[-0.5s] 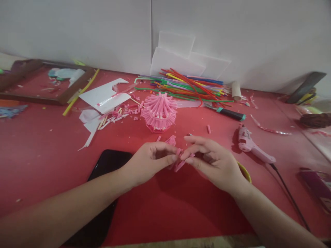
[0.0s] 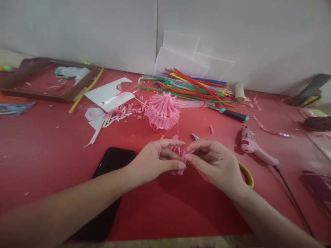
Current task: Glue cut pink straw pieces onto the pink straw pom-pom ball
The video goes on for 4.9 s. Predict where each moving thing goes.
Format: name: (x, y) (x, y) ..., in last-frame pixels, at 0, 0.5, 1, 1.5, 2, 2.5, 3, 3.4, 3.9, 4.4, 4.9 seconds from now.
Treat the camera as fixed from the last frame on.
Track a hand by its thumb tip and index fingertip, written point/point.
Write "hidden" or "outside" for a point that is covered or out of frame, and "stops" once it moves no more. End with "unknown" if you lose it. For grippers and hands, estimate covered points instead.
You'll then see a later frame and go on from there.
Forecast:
scissors with yellow and red handles: (222, 163) (222, 163) (222, 163) (222, 163) (221, 161) (232, 172) (242, 184) (239, 183) (238, 184) (235, 186) (228, 162)
bunch of pink straw pieces: (182, 158) (181, 156) (182, 154) (179, 149) (177, 144) (179, 154) (182, 163) (182, 165) (182, 167) (180, 169) (177, 158)
pink straw piece: (184, 156) (184, 157) (184, 152) (179, 148) (178, 140) hidden hidden hidden hidden hidden hidden
left hand: (188, 166)/(184, 147) (188, 169)/(183, 152) (187, 164)/(181, 149) (183, 153)/(176, 140) (180, 149)/(172, 137) (182, 160)/(184, 146) (185, 171)/(189, 154) (186, 172)/(190, 157) (186, 175)/(191, 161) (184, 176)/(190, 159) (128, 122)/(131, 103)
right hand: (188, 156)/(190, 151) (187, 156)/(189, 146) (190, 155)/(192, 147) (180, 166)/(180, 166) (221, 168)/(218, 162) unknown

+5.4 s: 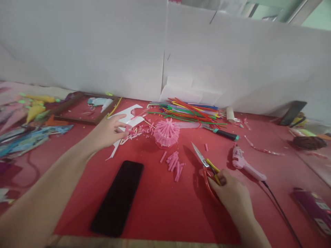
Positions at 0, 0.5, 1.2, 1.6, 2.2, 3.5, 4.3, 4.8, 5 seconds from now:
pink hot glue gun: (243, 163) (243, 163) (243, 163) (241, 161) (236, 148) (223, 151) (223, 151) (223, 150) (226, 146)
long translucent glue stick: hidden hidden hidden hidden hidden hidden (183, 117) (180, 110) (178, 108)
left hand: (132, 133)/(127, 116) (173, 179)/(177, 158) (163, 152)/(157, 142) (173, 145)/(156, 121) (146, 126)/(137, 119) (174, 121)/(173, 119) (175, 116)/(175, 113) unknown
right hand: (208, 176)/(221, 184) (194, 170)/(194, 170) (216, 159)/(218, 159) (248, 172)/(246, 162) (233, 160)/(234, 162) (225, 161)/(222, 152) stops

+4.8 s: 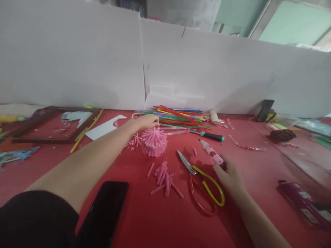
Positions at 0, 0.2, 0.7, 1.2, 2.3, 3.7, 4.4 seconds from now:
pink hot glue gun: (212, 153) (214, 149) (220, 138) (202, 142) (201, 142) (179, 167) (180, 168)
long translucent glue stick: (166, 118) (164, 115) (144, 106) (168, 191) (169, 188) (160, 223) (161, 225)

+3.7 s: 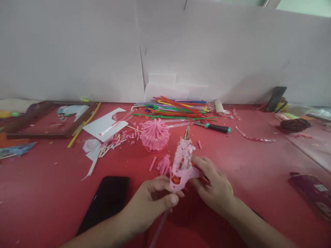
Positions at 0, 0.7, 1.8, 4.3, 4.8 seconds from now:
pink hot glue gun: (183, 162) (184, 162) (238, 121) (216, 201) (216, 201)
long translucent glue stick: (163, 221) (164, 224) (318, 150) hidden hidden
left hand: (184, 198)/(182, 198) (181, 198)/(172, 196) (161, 144)/(141, 123) unknown
right hand: (197, 173)/(187, 160) (196, 173)/(188, 161) (230, 137)/(234, 140) (201, 186)/(196, 186) unknown

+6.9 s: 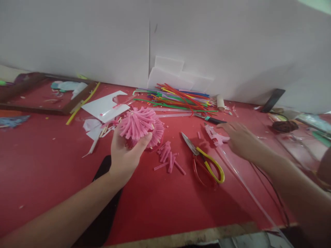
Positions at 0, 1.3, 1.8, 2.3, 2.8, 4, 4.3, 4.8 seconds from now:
pink straw pom-pom ball: (141, 127) (148, 132) (149, 133) (155, 140) (156, 141) stops
short pink straw piece: (199, 135) (194, 123) (193, 120) (176, 133) (164, 143) stops
left hand: (150, 132)/(139, 122) (156, 144)/(138, 123) (158, 146)/(142, 127) (163, 156)/(147, 127) (166, 162)/(148, 129) (165, 158)/(149, 129) stops
right hand: (219, 141)/(211, 137) (189, 122)/(191, 125) (188, 139)/(188, 132) (184, 153)/(181, 143) (175, 158)/(166, 156) (178, 155)/(169, 156) (177, 153)/(168, 158) (175, 151)/(167, 156)

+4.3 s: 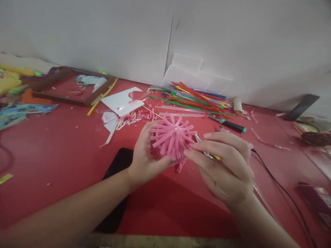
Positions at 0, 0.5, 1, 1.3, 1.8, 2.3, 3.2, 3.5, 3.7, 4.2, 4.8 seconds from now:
pink straw pom-pom ball: (173, 138) (174, 138) (175, 140) (177, 143) (176, 144) (176, 144) (183, 161) (184, 164) (185, 164) (193, 152) (187, 152)
left hand: (178, 156)/(164, 124) (178, 155)/(165, 123) (179, 159)/(167, 125) (181, 163)/(169, 126) (182, 168)/(170, 128) (183, 168)/(170, 127) (184, 184)/(184, 143) (185, 188)/(187, 145) (185, 189)/(189, 150) (186, 194)/(172, 123) (186, 175)/(175, 122)
right hand: (195, 152)/(186, 156) (193, 150)/(185, 154) (198, 158)/(190, 149) (195, 156)/(188, 144) (194, 163)/(190, 152) (196, 158)/(189, 162) (194, 161)/(185, 151) (195, 165)/(185, 156) (194, 163)/(186, 161) (202, 132)/(197, 131) (196, 135)/(188, 135)

